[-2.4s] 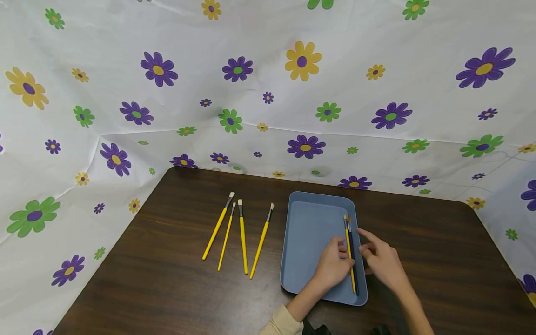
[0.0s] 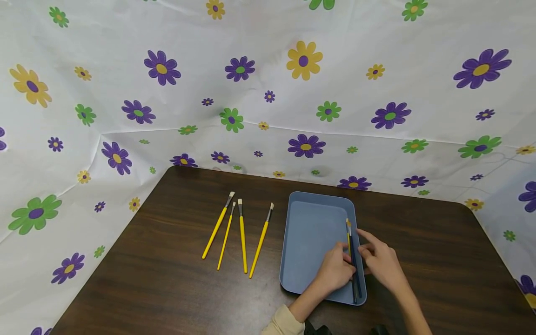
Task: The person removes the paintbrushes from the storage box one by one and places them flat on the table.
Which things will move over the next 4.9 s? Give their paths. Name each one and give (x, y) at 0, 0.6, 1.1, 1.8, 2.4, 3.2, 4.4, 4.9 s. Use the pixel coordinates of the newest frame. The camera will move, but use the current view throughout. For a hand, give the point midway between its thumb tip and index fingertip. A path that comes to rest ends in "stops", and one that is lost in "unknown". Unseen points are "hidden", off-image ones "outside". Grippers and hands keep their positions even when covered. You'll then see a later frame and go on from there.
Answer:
thin dark blue paintbrush: (353, 260) (346, 256) (339, 248) (318, 234) (299, 224) (264, 221) (252, 226) (253, 227)
left hand: (358, 258) (352, 251) (344, 242) (323, 229) (303, 219) (266, 215) (255, 224) (256, 221)

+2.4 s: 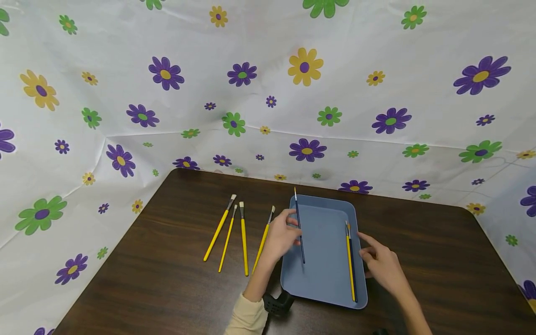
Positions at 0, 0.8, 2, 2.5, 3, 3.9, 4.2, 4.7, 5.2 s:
thin dark blue paintbrush: (300, 227) (265, 224) (254, 229) stops
left hand: (303, 222) (267, 218) (256, 227) (257, 224) (272, 217) (323, 238) (332, 245) (343, 254) (350, 254)

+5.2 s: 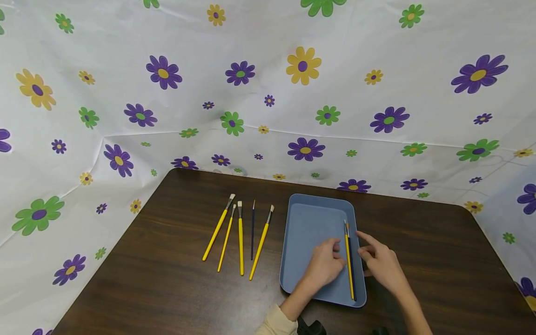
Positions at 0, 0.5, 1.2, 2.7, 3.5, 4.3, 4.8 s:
yellow paintbrush: (349, 261) (349, 261) (352, 265) (346, 257) (327, 233) (290, 214) (271, 212)
left hand: (349, 252) (355, 254) (359, 261) (353, 256) (332, 232) (296, 213) (275, 210)

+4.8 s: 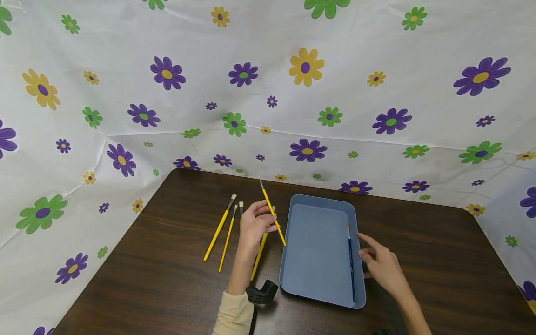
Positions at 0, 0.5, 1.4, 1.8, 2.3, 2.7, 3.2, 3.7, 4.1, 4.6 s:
yellow paintbrush: (272, 212) (257, 213) (238, 223) stops
left hand: (276, 210) (259, 212) (240, 223) (238, 222) (240, 223) (258, 208) (318, 226) (336, 242) (341, 246) (353, 254)

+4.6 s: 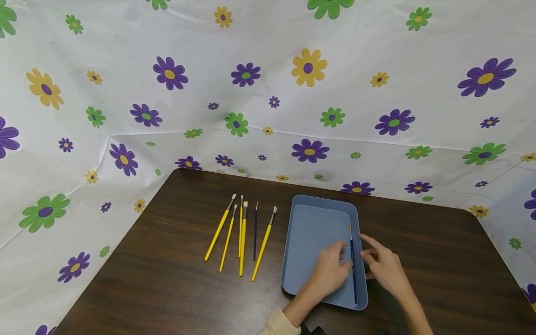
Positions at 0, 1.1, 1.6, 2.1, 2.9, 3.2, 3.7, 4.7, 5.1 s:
dark blue paintbrush with tan tip: (353, 264) (353, 264) (354, 268) (352, 266) (342, 255) (334, 245) (316, 233) (270, 220) (262, 221)
left hand: (355, 255) (362, 262) (362, 266) (360, 268) (349, 254) (340, 246) (322, 233) (274, 219) (266, 221)

